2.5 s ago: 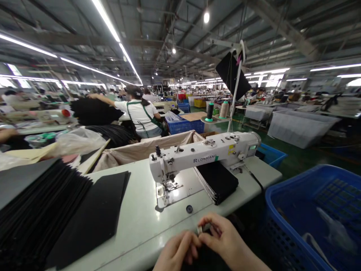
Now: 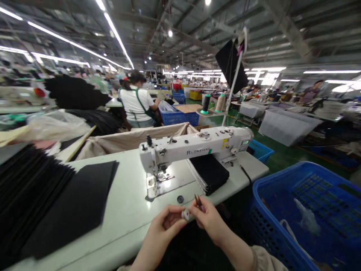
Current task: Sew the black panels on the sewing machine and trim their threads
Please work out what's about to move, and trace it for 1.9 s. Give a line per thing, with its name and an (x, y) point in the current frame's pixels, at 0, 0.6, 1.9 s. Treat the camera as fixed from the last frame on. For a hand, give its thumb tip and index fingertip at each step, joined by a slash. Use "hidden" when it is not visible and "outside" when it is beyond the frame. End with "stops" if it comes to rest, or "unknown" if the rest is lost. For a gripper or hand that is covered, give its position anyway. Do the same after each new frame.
left hand: (186, 220)/(185, 213) (180, 218)/(178, 210) (185, 209)/(186, 204)

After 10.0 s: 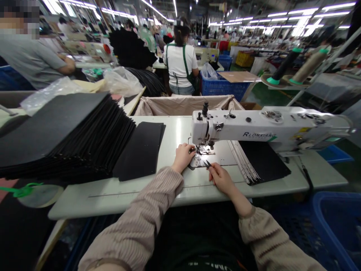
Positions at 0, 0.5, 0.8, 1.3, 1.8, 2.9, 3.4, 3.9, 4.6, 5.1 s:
metal thread snips: (208, 165) (209, 165) (209, 165) (209, 165) (210, 166) (212, 180) (210, 190) (230, 190) (228, 201) (235, 195)
black panel with beige backing: (142, 150) (142, 150) (142, 150) (142, 150) (142, 150) (144, 155) (174, 218) (207, 230) (212, 240) (213, 236)
left hand: (194, 151)/(194, 148) (192, 151)/(193, 151) (191, 151)/(191, 151) (182, 149)/(182, 149) (179, 148)/(180, 144) (131, 166)/(137, 156) (167, 196)/(174, 189) (216, 199)/(210, 199) (226, 208)/(218, 206) (228, 211)/(216, 208)
right hand: (210, 168)/(209, 171) (211, 169)/(209, 171) (211, 169)/(209, 171) (211, 169)/(209, 171) (211, 169)/(210, 172) (209, 181)/(207, 180) (200, 195)/(202, 196) (229, 198)/(230, 197) (229, 208)/(229, 207) (232, 203)/(232, 206)

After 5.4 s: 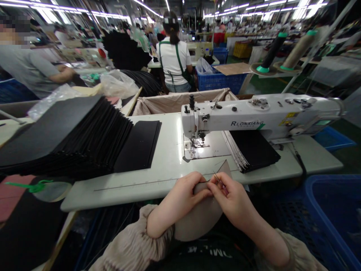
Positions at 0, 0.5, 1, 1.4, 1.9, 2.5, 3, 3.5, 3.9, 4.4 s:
metal thread snips: (218, 181) (219, 181) (215, 184) (215, 185) (210, 185) (215, 184) (213, 183) (211, 183) (216, 183) (215, 185)
black panel with beige backing: (199, 212) (195, 215) (196, 215) (196, 216) (197, 214) (198, 218) (196, 218) stops
left hand: (211, 191)/(204, 191) (205, 185)/(207, 180) (207, 186)/(208, 181) (207, 186)/(208, 184) (207, 187)/(207, 190) (205, 184)/(207, 182) (205, 184)/(207, 181) (207, 187)/(209, 187) (205, 186)/(207, 179) (207, 188)/(209, 182)
right hand: (210, 186)/(213, 188) (218, 187)/(219, 187) (214, 190)/(215, 190) (214, 190)/(215, 189) (212, 190)/(213, 195) (216, 190)/(216, 193) (213, 189)/(215, 194) (214, 190)/(216, 196) (217, 190)/(217, 192) (217, 192)/(216, 191)

